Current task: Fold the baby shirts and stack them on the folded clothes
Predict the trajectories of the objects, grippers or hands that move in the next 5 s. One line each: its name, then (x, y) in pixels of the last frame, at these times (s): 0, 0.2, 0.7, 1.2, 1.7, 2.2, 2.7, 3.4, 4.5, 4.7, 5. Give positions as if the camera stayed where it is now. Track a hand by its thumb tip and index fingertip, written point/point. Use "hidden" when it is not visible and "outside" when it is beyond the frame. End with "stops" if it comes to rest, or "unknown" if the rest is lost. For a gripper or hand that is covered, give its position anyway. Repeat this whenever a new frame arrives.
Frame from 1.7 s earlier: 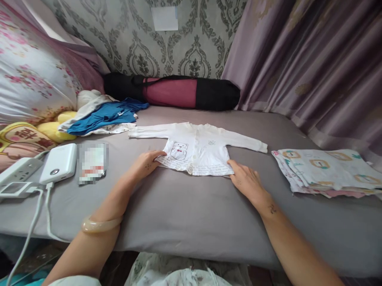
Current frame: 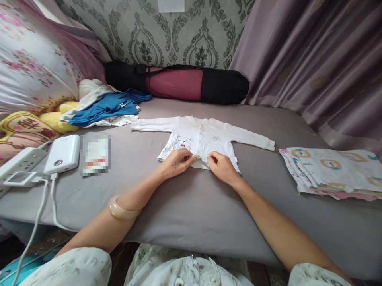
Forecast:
left hand: (197, 158)/(191, 165) (198, 164)/(197, 167) (196, 161)/(197, 162) (198, 168)/(203, 160) (196, 164)/(199, 157) (168, 148)/(164, 146) (163, 150)/(162, 151) (156, 151)/(158, 157) (167, 144)/(168, 144) (179, 138)/(180, 139) (207, 133)/(210, 132)
right hand: (209, 157)/(207, 162) (209, 153)/(207, 157) (199, 168)/(199, 174) (207, 148)/(204, 138) (205, 175)/(199, 158) (190, 143)/(184, 141) (177, 136)/(181, 128) (158, 162)/(165, 148) (267, 139)/(264, 135) (266, 139)/(264, 137) (265, 140)/(268, 139)

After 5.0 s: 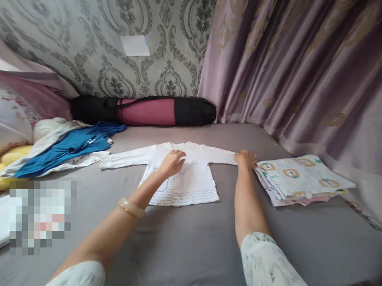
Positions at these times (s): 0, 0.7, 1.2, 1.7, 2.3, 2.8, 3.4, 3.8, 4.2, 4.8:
left hand: (183, 160)/(186, 158) (206, 162)/(203, 148) (208, 161)/(205, 146) (207, 161)/(205, 146) (171, 144)/(171, 148) (172, 150)/(175, 147) (165, 155)/(170, 150) (165, 157)/(170, 153) (169, 155)/(172, 154) (160, 151)/(163, 147)
right hand: (238, 155)/(241, 154) (239, 141)/(240, 141) (229, 130)/(233, 133) (206, 132)/(209, 133) (191, 138)/(186, 141) (211, 141)/(206, 140) (191, 153)/(197, 145) (191, 153)/(197, 146) (188, 153)/(195, 146) (173, 155)/(175, 148)

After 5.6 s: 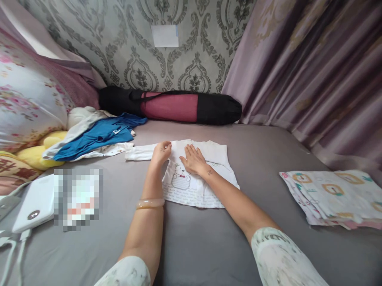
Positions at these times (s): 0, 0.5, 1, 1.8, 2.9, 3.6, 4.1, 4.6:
left hand: (170, 145)/(172, 144) (156, 145)/(158, 144) (139, 148)/(136, 148) (135, 153)/(124, 152) (139, 146)/(137, 147) (135, 136)/(134, 131) (152, 125)/(149, 126) (174, 126)/(179, 130)
right hand: (180, 156)/(185, 147) (182, 148)/(185, 142) (181, 147)/(184, 144) (193, 144)/(199, 137) (211, 147)/(215, 141) (169, 153)/(175, 142) (184, 139)/(184, 137) (207, 137)/(200, 142)

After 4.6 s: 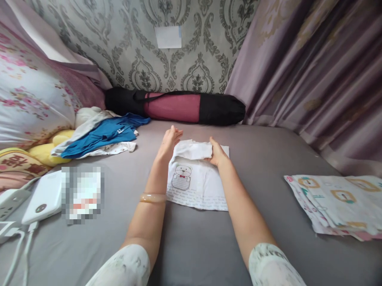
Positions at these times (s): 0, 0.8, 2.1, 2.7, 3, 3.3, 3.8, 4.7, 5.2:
left hand: (175, 126)/(180, 131) (181, 153)/(183, 143) (193, 150)/(190, 144) (191, 148)/(186, 142) (191, 149)/(186, 144) (193, 149)/(189, 141) (193, 152)/(192, 144) (196, 175)/(197, 161) (195, 184)/(195, 169)
right hand: (209, 138)/(201, 143) (214, 153)/(213, 145) (198, 152)/(200, 145) (204, 150)/(208, 144) (204, 150)/(209, 145) (210, 150)/(212, 142) (211, 153)/(211, 146) (202, 174)/(200, 161) (201, 182)/(200, 166)

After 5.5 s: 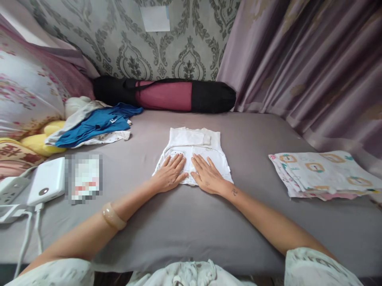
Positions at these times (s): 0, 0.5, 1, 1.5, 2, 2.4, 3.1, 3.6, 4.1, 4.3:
white baby shirt with bear pocket: (193, 156) (193, 156) (193, 156) (194, 157) (194, 157) (194, 156) (195, 142) stops
left hand: (187, 175)/(186, 160) (178, 170)/(181, 156) (176, 170)/(178, 155) (167, 178)/(173, 173) (155, 175)/(173, 172) (163, 166)/(170, 164) (174, 134)/(178, 133) (173, 131)/(174, 130) (172, 130)/(171, 131) (173, 130)/(171, 130)
right hand: (192, 174)/(191, 159) (206, 168)/(205, 153) (210, 168)/(209, 155) (220, 181)/(213, 171) (232, 181)/(215, 176) (223, 171)/(215, 171) (216, 140)/(209, 136) (217, 135)/(214, 132) (221, 133)/(221, 132) (221, 133)/(222, 132)

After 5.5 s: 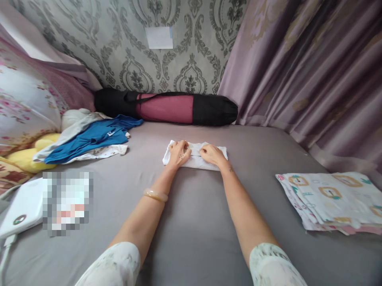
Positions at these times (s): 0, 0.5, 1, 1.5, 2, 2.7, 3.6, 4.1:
left hand: (188, 149)/(189, 148) (189, 149)/(193, 148) (191, 146)/(196, 146) (183, 150)/(191, 144) (177, 145)/(178, 145) (172, 143)/(169, 141) (194, 155)/(194, 148) (192, 156)/(191, 148)
right hand: (202, 151)/(200, 154) (201, 147)/(199, 144) (201, 146)/(198, 145) (205, 149)/(199, 146) (204, 146)/(202, 146) (205, 144)/(206, 145) (196, 156)/(194, 148) (202, 157)/(200, 149)

